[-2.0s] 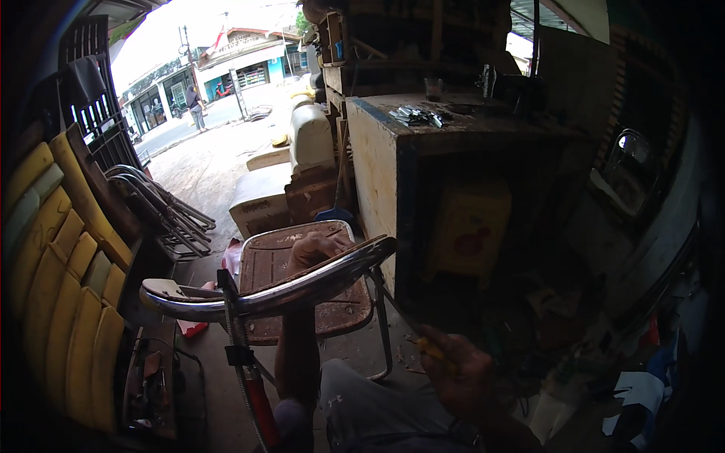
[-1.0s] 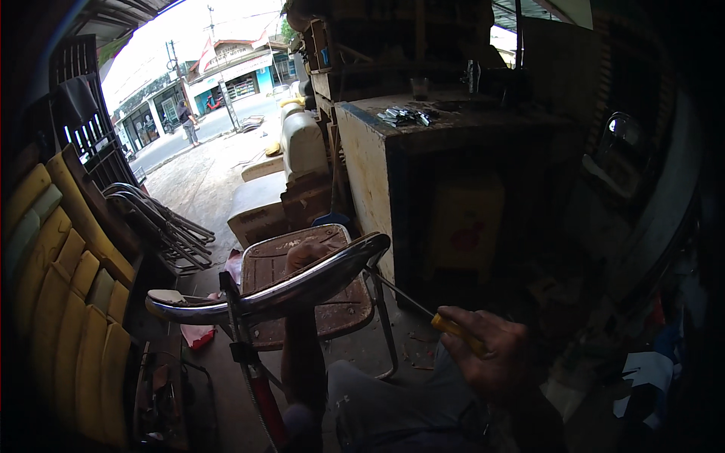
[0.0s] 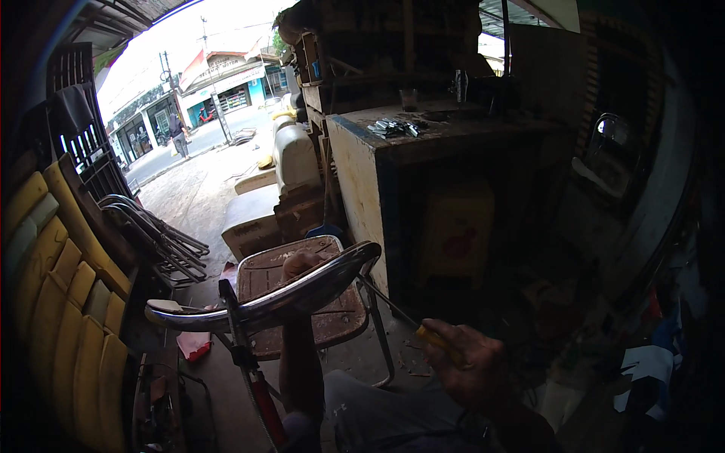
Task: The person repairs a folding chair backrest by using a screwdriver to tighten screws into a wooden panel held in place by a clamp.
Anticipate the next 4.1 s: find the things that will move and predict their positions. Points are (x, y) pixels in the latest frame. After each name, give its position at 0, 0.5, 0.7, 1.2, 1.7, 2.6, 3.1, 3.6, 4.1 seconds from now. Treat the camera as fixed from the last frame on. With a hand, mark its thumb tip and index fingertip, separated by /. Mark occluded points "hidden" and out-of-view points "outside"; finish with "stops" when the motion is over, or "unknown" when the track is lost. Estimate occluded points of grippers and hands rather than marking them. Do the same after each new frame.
left hand: (296, 279)/(319, 267) (296, 281)/(320, 268) (294, 285)/(321, 268) (339, 270)/(344, 257) (312, 283)/(340, 269) (347, 265)/(354, 252) (335, 279)/(347, 259) (332, 276)/(348, 261) (333, 280)/(339, 264)
right hand: (430, 348)/(430, 320) (426, 344)/(423, 321) (421, 352)/(424, 324) (423, 357)/(428, 323) (430, 348)/(427, 317) (422, 346)/(427, 325) (414, 351)/(421, 323) (424, 348)/(435, 324) (421, 359)/(422, 329)

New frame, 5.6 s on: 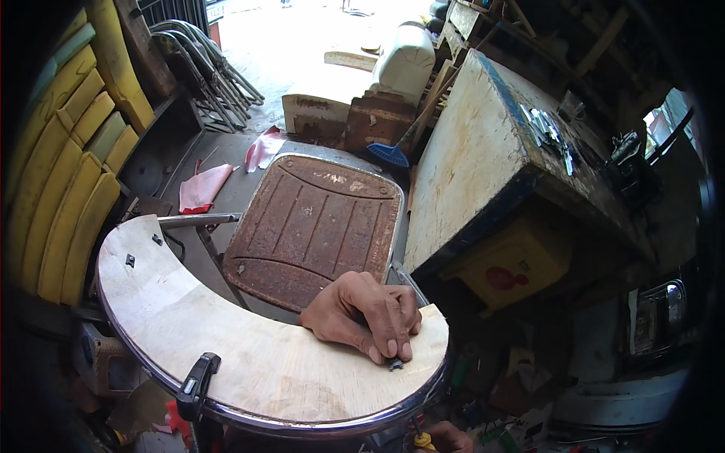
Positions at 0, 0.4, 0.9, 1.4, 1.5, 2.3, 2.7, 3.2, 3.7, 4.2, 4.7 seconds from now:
yellow-handled screwdriver: (423, 439) (421, 432) (433, 424) (428, 425) (433, 428) (412, 435) (421, 434) (424, 436) (424, 431) (422, 437) (417, 435)
left hand: (373, 364)/(384, 358) (365, 365)/(385, 358) (381, 361)/(403, 347) (385, 360)/(446, 340) (387, 362)/(464, 352) (384, 356)/(451, 354) (378, 357)/(449, 352) (383, 357)/(452, 353) (382, 349)/(450, 347) (381, 345)/(449, 344) (388, 345)/(440, 336)
right hand: (412, 451)/(419, 441) (409, 442)/(419, 428) (428, 437)/(441, 419) (423, 438)/(437, 429) (429, 440)/(439, 436) (409, 449)/(421, 435) (416, 447)/(427, 437) (418, 452)/(428, 444) (410, 448)/(431, 434) (417, 450)/(425, 446) outside/(422, 425)

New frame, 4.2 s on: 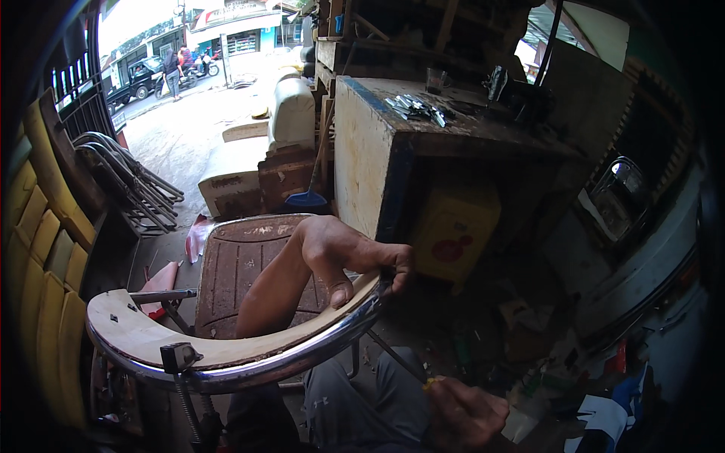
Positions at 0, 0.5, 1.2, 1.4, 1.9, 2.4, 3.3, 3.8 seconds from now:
yellow-handled screwdriver: (429, 384) (426, 388) (414, 391) (414, 383) (415, 370) (398, 336) (374, 287) (367, 277)
left hand: (333, 308)/(395, 287) (335, 300)/(372, 273) (292, 288)/(324, 283) (277, 271)/(307, 267) (304, 274)/(327, 273) (264, 300)/(283, 277) (354, 387)/(363, 380) (328, 387)/(337, 381)
right hand: (437, 402)/(435, 387) (429, 415)/(427, 377) (423, 409)/(417, 379) (426, 403)/(415, 370) (427, 381)/(416, 363) (373, 350)/(389, 339) (329, 289)/(354, 285) (319, 296)/(337, 288)

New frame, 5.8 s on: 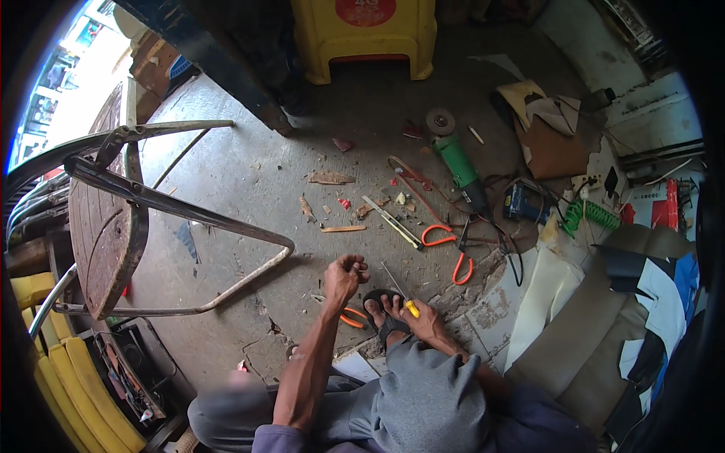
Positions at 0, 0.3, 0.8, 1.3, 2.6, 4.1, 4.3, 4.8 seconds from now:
yellow-handled screwdriver: (409, 304) (410, 303) (411, 301) (413, 301) (398, 283) hidden hidden hidden
orange-handled pliers: (349, 316) (349, 316) (349, 316) (349, 316) (335, 308) stops
left hand: (356, 261)/(361, 259) (346, 250)/(352, 254) (327, 244)/(329, 236) (329, 242)/(337, 235) (114, 275)/(129, 278) (164, 401)/(166, 397) (161, 405)/(160, 403) (160, 400)/(153, 400)
right hand: (401, 311)/(411, 306) (402, 308)/(411, 307) (403, 307)/(411, 306) (404, 306)/(413, 306) (351, 313)/(349, 304) (307, 300)/(292, 304) (322, 322)/(305, 333) (332, 321)/(313, 334)

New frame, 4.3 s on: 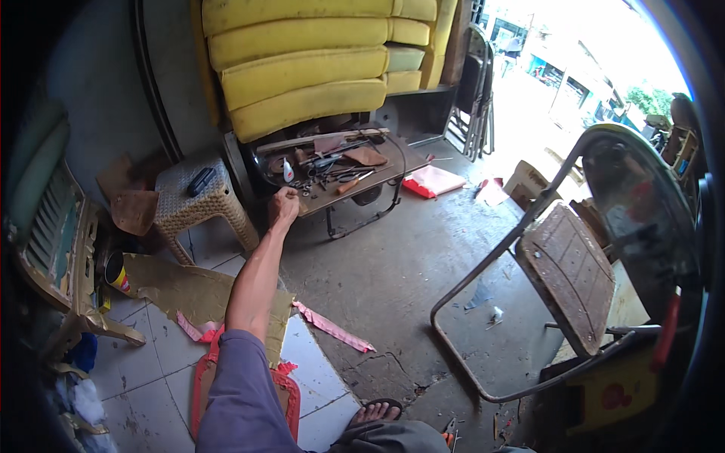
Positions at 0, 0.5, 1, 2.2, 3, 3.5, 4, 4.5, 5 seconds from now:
left hand: (294, 196)/(295, 193) (303, 200)/(302, 186) (302, 196)/(301, 191) (332, 272)/(335, 269) (366, 286)/(374, 278) (393, 374)/(399, 375) (381, 378)/(388, 378) (342, 381)/(337, 374) (352, 383)/(350, 379)
right hand: (408, 418)/(397, 404) (398, 420)/(388, 407) (398, 420)/(389, 407) (394, 424)/(384, 414) (392, 418)/(380, 412) outside stops

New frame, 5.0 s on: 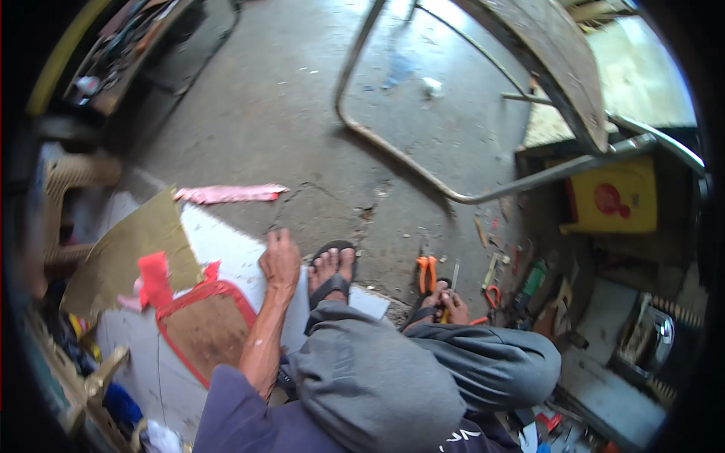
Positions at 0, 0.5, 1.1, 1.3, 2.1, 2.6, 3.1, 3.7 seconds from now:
yellow-handled screwdriver: (447, 308) (449, 298) (452, 290) (453, 286) (450, 289) (457, 279) (504, 244) (480, 229)
left hand: (288, 243)/(284, 239) (252, 188)/(250, 191) (117, 74)/(114, 80) (111, 71)/(105, 76) (114, 68)/(111, 71) (123, 42)/(122, 42) (231, 95)/(241, 85) (336, 127)/(345, 122)
right hand: (444, 294)/(440, 293) (445, 292)/(440, 296) (446, 288)/(443, 293) (447, 289)/(444, 293) (439, 274)/(423, 275) (361, 251)/(345, 257) (501, 266)/(504, 232) (486, 265)/(498, 228)

